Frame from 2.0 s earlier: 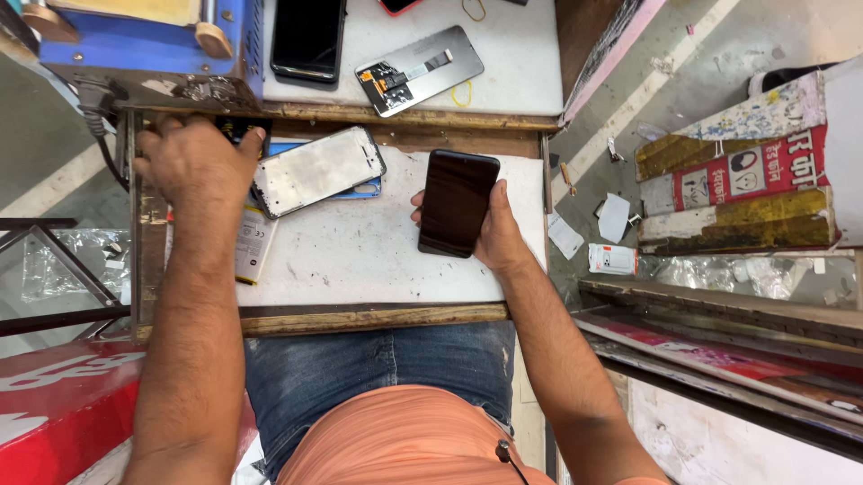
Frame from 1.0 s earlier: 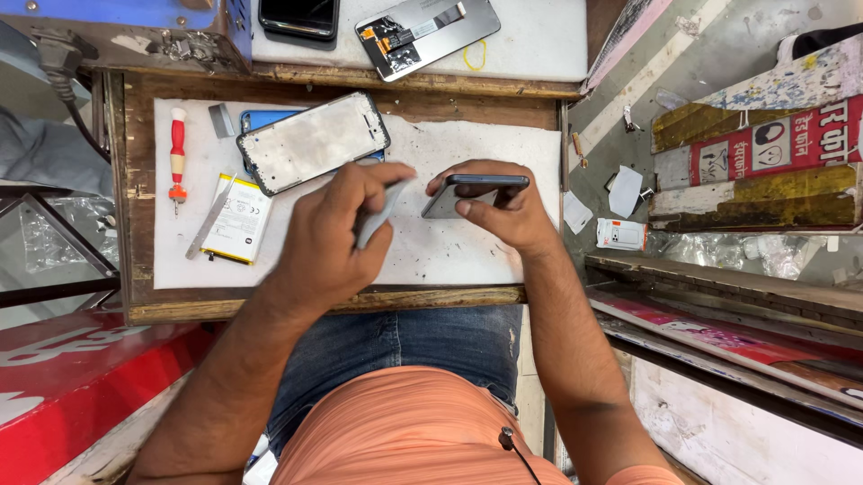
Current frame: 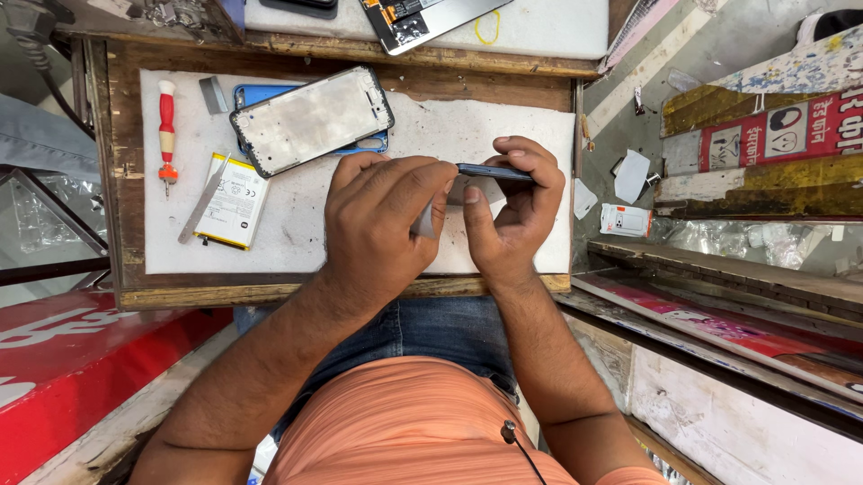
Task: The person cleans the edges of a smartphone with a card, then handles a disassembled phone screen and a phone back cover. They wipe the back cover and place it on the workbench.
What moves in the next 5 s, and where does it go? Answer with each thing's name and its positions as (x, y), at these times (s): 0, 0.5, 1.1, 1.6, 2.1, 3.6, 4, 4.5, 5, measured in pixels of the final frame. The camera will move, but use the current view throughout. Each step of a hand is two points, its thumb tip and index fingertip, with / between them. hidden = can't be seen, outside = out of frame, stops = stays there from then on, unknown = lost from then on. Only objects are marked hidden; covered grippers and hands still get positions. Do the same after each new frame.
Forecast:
dark blue smartphone: (483, 178) (475, 175) (467, 171) (469, 185) (493, 191) (516, 181) (545, 189) (532, 178) (527, 173)
thin black printed card with grey back: (425, 220) (420, 219) (408, 222) (408, 235) (446, 239) (436, 203) (501, 233) (495, 228) (485, 225)
left hand: (446, 184)/(447, 170) (441, 186)/(447, 169) (431, 185)/(436, 171) (426, 204)/(436, 190) (456, 224)/(470, 196) (456, 179)/(461, 171) (522, 212)/(524, 194) (506, 203)/(517, 187) (508, 189)/(511, 178)
right hand: (470, 185)/(516, 154) (448, 187)/(507, 155) (437, 185)/(494, 153) (439, 227)/(483, 181) (461, 223)/(492, 199) (503, 185)/(582, 178) (519, 186)/(562, 195) (505, 178)/(545, 182) (495, 177)/(536, 178)

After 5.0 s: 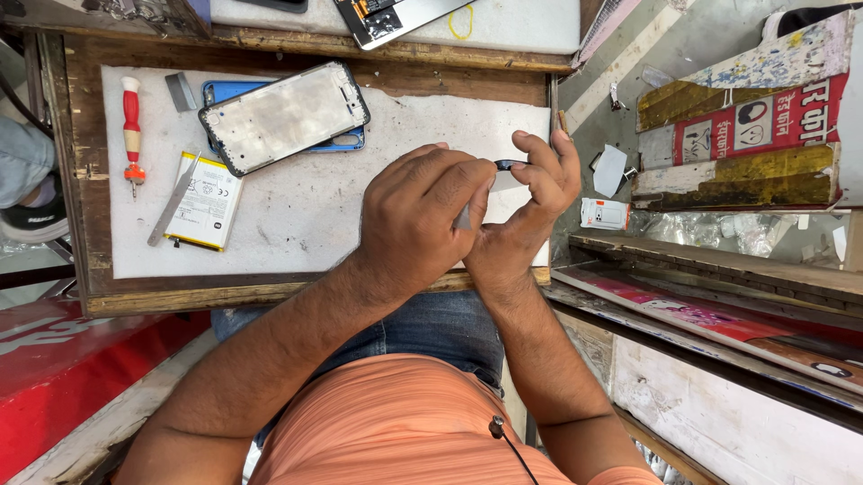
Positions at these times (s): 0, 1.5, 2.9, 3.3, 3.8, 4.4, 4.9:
dark blue smartphone: (504, 166) (492, 178) (495, 168) (495, 166) (523, 148) (532, 151) (537, 152)
thin black printed card with grey back: (464, 218) hidden (378, 199) (398, 181) (531, 204) (545, 217) (551, 217)
left hand: (486, 182)/(488, 171) (404, 199)/(407, 171) (372, 212)/(368, 201) (400, 196)/(395, 187) (515, 198)/(502, 178) (522, 188)/(510, 185) (528, 193)/(516, 186)
right hand: (474, 171)/(514, 171) (537, 192)/(558, 172) (548, 180)/(569, 154) (548, 178)/(569, 147) (517, 181)/(562, 158) (524, 173)/(565, 158) (529, 174)/(564, 168)

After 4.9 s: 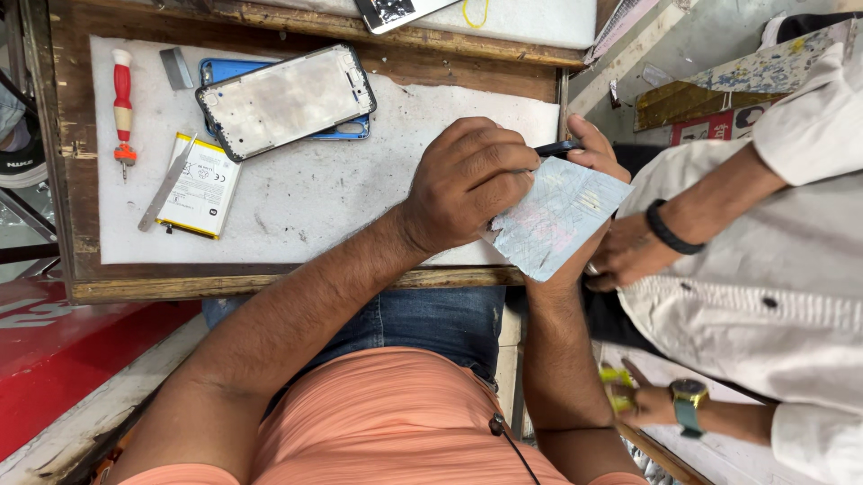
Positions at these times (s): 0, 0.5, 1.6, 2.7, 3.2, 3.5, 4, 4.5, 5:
dark blue smartphone: (545, 150) (548, 150) hidden (502, 161) (501, 158) (494, 165) (498, 163) (502, 158) (533, 150)
thin black printed card with grey back: (557, 217) (559, 216) (541, 179) (414, 132) (404, 171) (463, 237) (454, 245) (432, 198) (514, 182)
left hand: (535, 191)/(523, 183) (533, 188)/(523, 184) (541, 186)/(518, 163) (406, 184)/(409, 170) (376, 183)/(377, 158) (449, 248)/(450, 231) (488, 237)/(477, 224) (460, 180)/(457, 171) (506, 180)/(504, 161)
right hand: (535, 171)/(571, 166) (551, 165)/(578, 161) (549, 170)/(578, 162) (548, 177)/(566, 152) (547, 179)/(565, 157) (517, 171)/(562, 159) (528, 173)/(565, 159) (530, 171)/(564, 151) (539, 182)/(563, 155)

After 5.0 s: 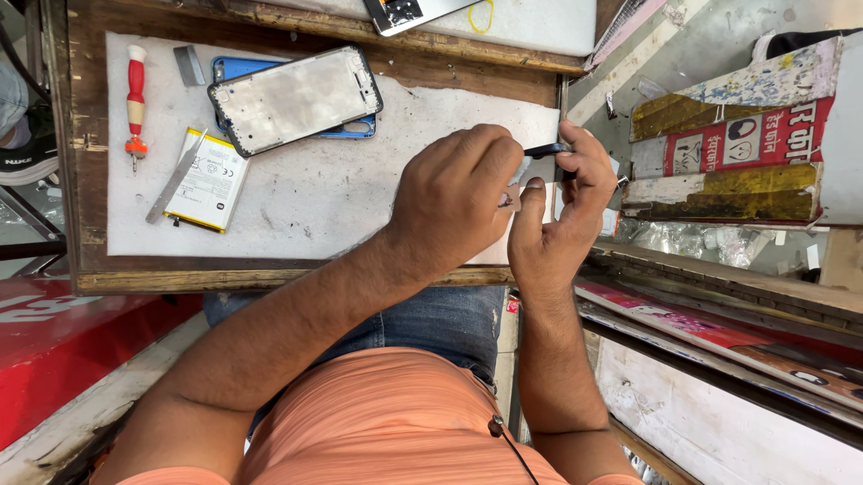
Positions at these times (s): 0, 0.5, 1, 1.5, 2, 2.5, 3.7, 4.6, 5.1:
dark blue smartphone: (534, 152) (538, 155) (537, 157) (534, 162) (530, 162) (517, 164) (482, 177) (464, 169) (464, 167)
thin black printed card with grey back: (515, 182) (525, 188) (524, 200) (516, 202) (508, 197) (476, 193) (350, 224) (413, 221) (409, 214)
left hand: (507, 181)/(506, 161) (525, 185)/(516, 169) (523, 191)/(517, 170) (508, 180)/(506, 171) (502, 180)/(497, 167) (471, 184)/(467, 164) (362, 220)/(381, 195) (422, 203)/(428, 179) (422, 197)/(432, 171)
right hand: (540, 184)/(563, 157) (541, 194)/(558, 166) (544, 198)/(558, 169) (558, 193)/(575, 170) (561, 192)/(576, 167) (566, 182)/(584, 156) (456, 174)/(493, 177) (439, 185)/(469, 177) (431, 183)/(460, 179)

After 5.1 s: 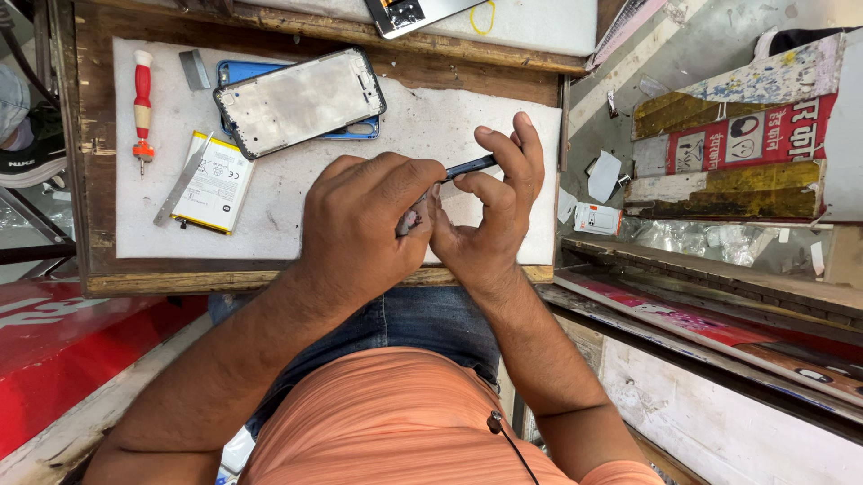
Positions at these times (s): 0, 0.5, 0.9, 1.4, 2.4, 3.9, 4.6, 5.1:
thin black printed card with grey back: (413, 216) (398, 216) (387, 203) (366, 206) (411, 145) (397, 215) (435, 264) (471, 259)
left hand: (426, 198)/(435, 173) (419, 197)/(428, 177) (409, 191)/(408, 172) (362, 177)/(367, 146) (415, 169)/(409, 147) (420, 213)/(415, 190) (427, 248)/(413, 216) (452, 241)/(444, 220)
right hand: (434, 184)/(463, 181) (446, 184)/(468, 174) (475, 182)/(471, 167) (426, 172)/(472, 149) (421, 175)/(465, 155) (448, 200)/(478, 186) (412, 193)/(480, 167) (441, 193)/(481, 179)

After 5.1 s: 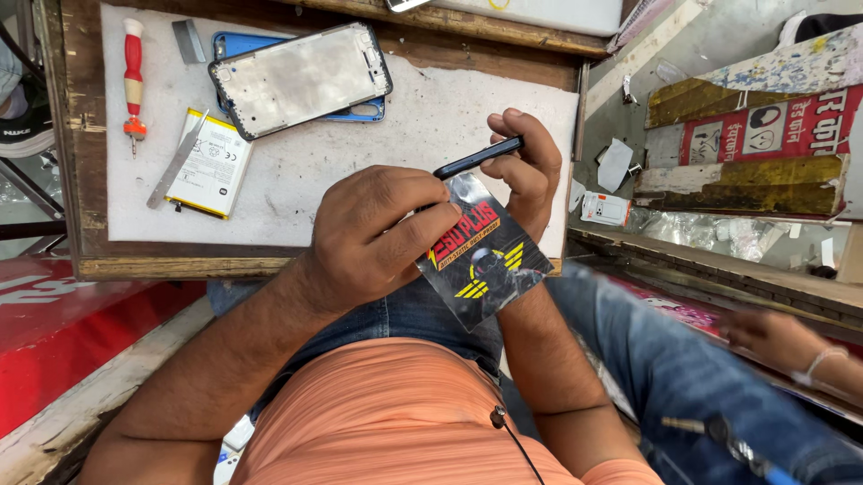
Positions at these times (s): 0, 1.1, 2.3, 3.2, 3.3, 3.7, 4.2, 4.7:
dark blue smartphone: (479, 158) (477, 154) (469, 151) (522, 129) (518, 132) (501, 138) (465, 144) (468, 187)
thin black printed card with grey back: (479, 251) (481, 242) (458, 242) (462, 156) (462, 157) (441, 168) (353, 113) hidden
left hand: (459, 231)/(452, 209) (459, 211)/(463, 180) (442, 199)/(443, 175) (475, 158)/(470, 143) (491, 154)/(483, 139) (482, 155)/(474, 140) (410, 146)/(410, 134) (397, 194)/(409, 175)
right hand: (449, 180)/(492, 166) (446, 172)/(490, 163) (436, 166)/(487, 158) (498, 142)/(571, 125) (499, 143)/(569, 127) (467, 152)/(533, 139) (460, 164)/(495, 116) (480, 201)/(469, 140)

